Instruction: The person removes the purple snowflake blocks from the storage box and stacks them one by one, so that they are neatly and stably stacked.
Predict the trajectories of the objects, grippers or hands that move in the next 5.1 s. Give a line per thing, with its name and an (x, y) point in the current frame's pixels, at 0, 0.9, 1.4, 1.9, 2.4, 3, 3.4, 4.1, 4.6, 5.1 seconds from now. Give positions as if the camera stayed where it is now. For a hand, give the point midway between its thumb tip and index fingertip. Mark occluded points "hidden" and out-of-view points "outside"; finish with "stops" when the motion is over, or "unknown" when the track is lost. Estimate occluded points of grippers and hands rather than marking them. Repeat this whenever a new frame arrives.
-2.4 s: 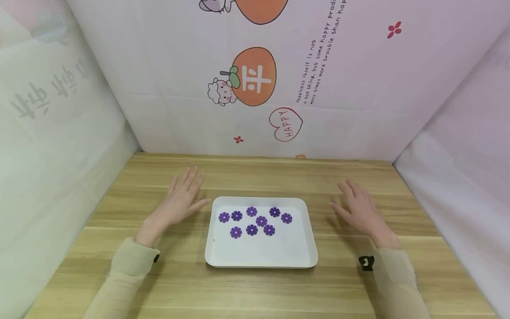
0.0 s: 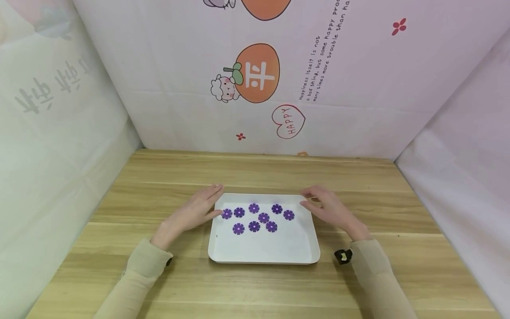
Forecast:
right hand: (307, 199) (297, 205) (293, 209) (292, 213) (293, 214) (293, 217) (294, 215) (294, 216) (293, 217) (294, 212)

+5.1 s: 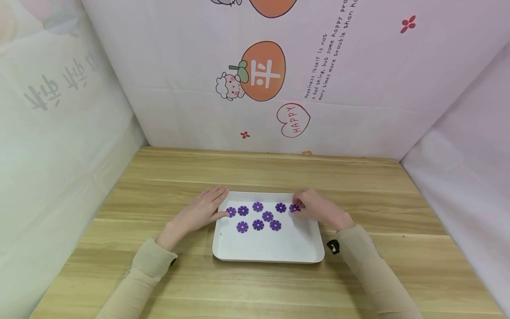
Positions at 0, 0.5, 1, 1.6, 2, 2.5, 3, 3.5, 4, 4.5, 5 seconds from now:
purple snowflake block: (295, 208) (302, 203) (312, 201) (324, 205) (331, 207) (337, 211) (338, 214) stops
right hand: (298, 211) (307, 206) (318, 204) (330, 208) (337, 210) (343, 214) (344, 217) (344, 219) (345, 219) (344, 213) (332, 204)

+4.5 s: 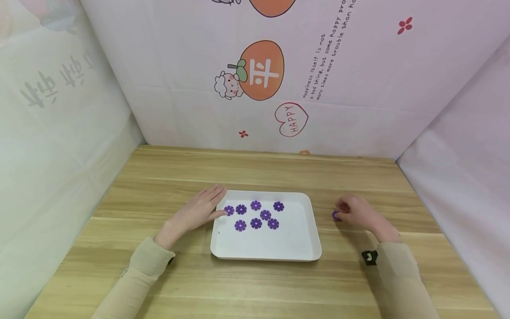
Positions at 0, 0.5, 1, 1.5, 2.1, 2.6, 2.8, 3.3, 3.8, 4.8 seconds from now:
right hand: (341, 212) (329, 203) (314, 201) (299, 202) (289, 207) (287, 205) (287, 204) (285, 211) stops

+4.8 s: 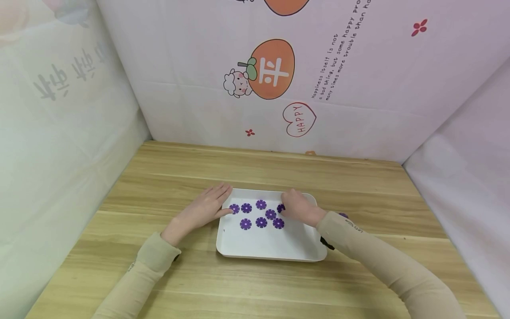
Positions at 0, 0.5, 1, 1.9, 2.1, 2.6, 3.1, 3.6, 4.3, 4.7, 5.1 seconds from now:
dark purple snowflake block: (281, 208) (281, 209) (282, 209) (296, 204) (299, 202) (308, 200) (318, 200) (329, 203) (341, 208) (344, 212) (344, 215)
right hand: (288, 210) (289, 211) (289, 212) (302, 208) (305, 207) (315, 205) (326, 204) (336, 206) (348, 213) (352, 216) (353, 219)

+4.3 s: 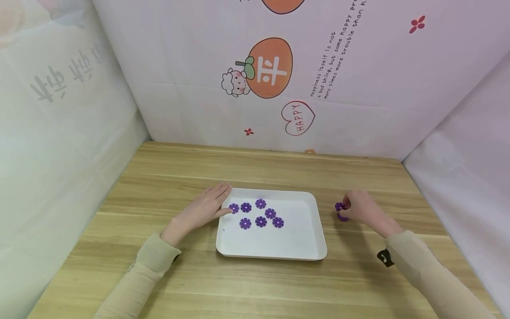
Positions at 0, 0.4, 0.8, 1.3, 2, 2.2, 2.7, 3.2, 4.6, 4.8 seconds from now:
right hand: (347, 211) (351, 214) (353, 217) (352, 218) (351, 218) (351, 217) (350, 218) (349, 217) (329, 204) (325, 204)

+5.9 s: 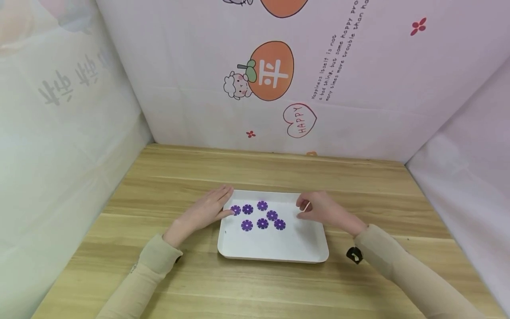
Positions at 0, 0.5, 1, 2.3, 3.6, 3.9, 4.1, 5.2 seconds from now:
purple snowflake block: (280, 224) (280, 224) (280, 224) (278, 224) (281, 221) (284, 218) (287, 217) (309, 208)
right hand: (303, 212) (292, 216) (286, 218) (285, 225) (288, 223) (292, 219) (294, 219) (316, 211)

